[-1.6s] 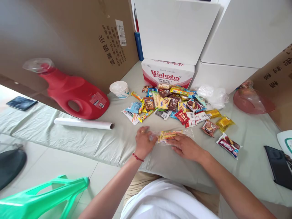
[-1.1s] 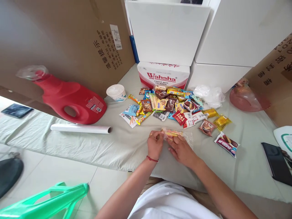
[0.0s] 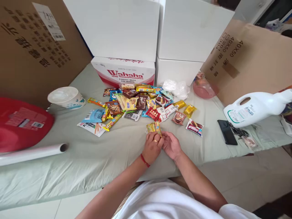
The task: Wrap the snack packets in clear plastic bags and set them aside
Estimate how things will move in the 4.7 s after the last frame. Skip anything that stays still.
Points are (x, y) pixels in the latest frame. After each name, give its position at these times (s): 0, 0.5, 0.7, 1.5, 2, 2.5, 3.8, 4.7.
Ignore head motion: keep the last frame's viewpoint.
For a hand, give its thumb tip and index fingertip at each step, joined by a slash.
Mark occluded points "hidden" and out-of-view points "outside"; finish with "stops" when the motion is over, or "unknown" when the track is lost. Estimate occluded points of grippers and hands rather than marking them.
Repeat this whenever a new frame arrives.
yellow snack packets wrapped in clear plastic: (154, 129) (156, 134) (179, 105) (202, 86) (198, 85) stops
clear plastic sheet: hidden hidden hidden hidden hidden hidden (159, 104) (138, 131)
crumpled clear plastic piece: hidden hidden hidden hidden hidden hidden (159, 104) (169, 107)
left hand: (160, 141)/(165, 141) (155, 152)/(159, 138) (136, 145)/(141, 135) unknown
right hand: (165, 132)/(161, 133) (160, 137)/(156, 135) (187, 107)/(185, 106) (209, 91)/(210, 90) (207, 92)/(209, 89) (200, 128)/(201, 132) (161, 104)/(165, 102) (169, 101)/(171, 101)

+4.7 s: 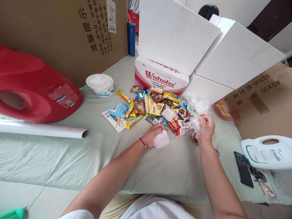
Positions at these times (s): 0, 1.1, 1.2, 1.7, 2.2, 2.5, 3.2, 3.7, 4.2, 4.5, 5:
clear plastic sheet: (162, 140) (168, 133) (169, 131) (167, 128) (170, 130) (176, 128) (201, 122) (177, 137) (171, 129) (167, 126) (167, 137)
crumpled clear plastic piece: (196, 125) (225, 92) (207, 90) hidden hidden hidden hidden hidden hidden hidden hidden
small folded clear plastic piece: (168, 114) hidden hidden hidden hidden hidden hidden hidden hidden hidden (174, 126)
left hand: (165, 132)/(163, 131) (167, 126)/(163, 128) (166, 126)/(163, 128) (164, 123)/(162, 126) (170, 130)/(167, 131) (169, 129)/(166, 128) (163, 124)/(160, 126) (165, 122)/(169, 128) (169, 127)/(166, 132) (169, 128)/(167, 131) (173, 135)/(169, 135)
right hand: (198, 118)/(199, 119) (215, 101)/(213, 101) (210, 103)/(209, 102) (167, 135)/(167, 130) (170, 132)/(168, 132) (179, 131)/(180, 131) (216, 128)/(218, 128) (191, 126)/(191, 127) (181, 127)/(182, 127) (164, 136)/(168, 126) (172, 131)/(174, 121)

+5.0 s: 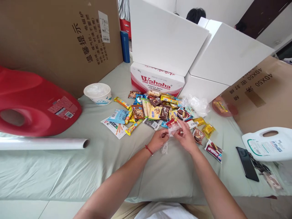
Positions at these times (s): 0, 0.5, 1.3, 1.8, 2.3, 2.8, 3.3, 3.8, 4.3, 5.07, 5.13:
clear plastic sheet: (167, 139) (166, 141) (174, 132) (174, 129) (171, 129) (173, 132) (176, 136) (175, 144) (169, 149) (170, 143) (172, 143)
small folded clear plastic piece: (174, 128) (196, 102) hidden hidden hidden hidden hidden hidden hidden hidden hidden
left hand: (174, 137)/(170, 137) (171, 132)/(167, 132) (172, 134)/(169, 133) (175, 138)/(172, 135) (172, 136)/(169, 135) (173, 140)/(170, 140) (177, 150)/(173, 150) (171, 133)/(171, 131) (175, 138)/(174, 138) (171, 135)/(168, 137) (169, 134)/(167, 136)
right hand: (172, 133)/(173, 123) (201, 95)/(207, 90) (177, 136)/(177, 137) (179, 136)/(179, 133) (180, 136)/(180, 137) (179, 136)/(180, 139) (180, 134)/(182, 134) (180, 139)/(179, 138) (178, 139)/(178, 141) (178, 137)/(177, 141) (180, 136)/(180, 141)

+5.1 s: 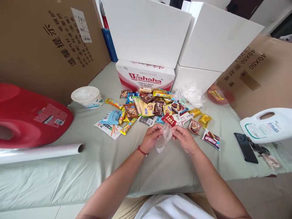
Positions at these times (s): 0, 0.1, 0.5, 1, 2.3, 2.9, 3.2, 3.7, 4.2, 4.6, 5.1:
clear plastic sheet: (164, 137) (167, 137) (170, 134) (168, 134) (175, 139) (171, 137) (173, 139) (173, 138) (174, 139) (174, 138) (174, 140)
left hand: (164, 130)/(163, 132) (162, 129)/(161, 130) (162, 128)/(161, 130) (167, 132)/(163, 127) (169, 156)/(175, 148) (173, 150)/(172, 147) (172, 147)/(170, 145) (172, 152)/(174, 150) (173, 150)/(175, 151) (173, 147)/(173, 149) (176, 149)/(173, 151)
right hand: (171, 130)/(172, 134) (174, 129)/(174, 134) (174, 130)/(172, 126) (175, 131)/(177, 132) (184, 140)/(185, 143) (185, 143)/(183, 137) (179, 154)/(180, 149) (181, 150)/(181, 149) (183, 152)/(182, 147) (180, 152)/(181, 153) (178, 148)/(175, 149)

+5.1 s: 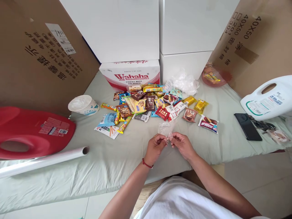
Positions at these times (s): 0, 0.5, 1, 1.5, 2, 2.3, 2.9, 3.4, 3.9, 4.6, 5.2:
clear plastic sheet: (166, 131) (167, 132) (165, 132) (161, 133) (151, 133) (154, 132) (159, 137) (150, 141) (148, 142) (147, 131) (153, 139)
left hand: (168, 139)/(167, 141) (169, 140)/(169, 136) (155, 131)/(155, 134) (147, 132)/(146, 134) (120, 135)/(126, 136) (134, 132)/(134, 138) (138, 134)/(139, 141) (131, 142)/(138, 140) (134, 135)/(134, 131) (130, 134)/(131, 137) (123, 134)/(125, 138)
right hand: (169, 138)/(169, 139) (169, 139)/(167, 140) (173, 138)/(173, 142) (168, 126)/(170, 125) (170, 126)/(172, 128) (172, 128)/(174, 130) (167, 126)/(168, 126) (142, 127)/(144, 126) (134, 132)/(135, 133) (138, 132)/(143, 136) (166, 136)/(168, 135)

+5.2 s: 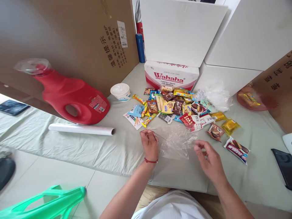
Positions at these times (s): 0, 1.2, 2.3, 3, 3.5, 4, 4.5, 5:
clear plastic sheet: (176, 144) (171, 147) (171, 158) (175, 155) (173, 152) (170, 152) (172, 157) (172, 157)
left hand: (150, 129)/(150, 133) (152, 134)/(152, 142) (158, 136)/(156, 140) (153, 131)/(151, 130) (151, 131)/(153, 129) (160, 138)/(159, 127) (160, 139)/(159, 128) unknown
right hand: (192, 146)/(191, 145) (191, 133)/(190, 135) (196, 147)/(195, 149) (188, 128)/(188, 130) (194, 131)/(194, 127) (175, 158)/(171, 150) (173, 105)/(180, 109) (181, 107)/(184, 105)

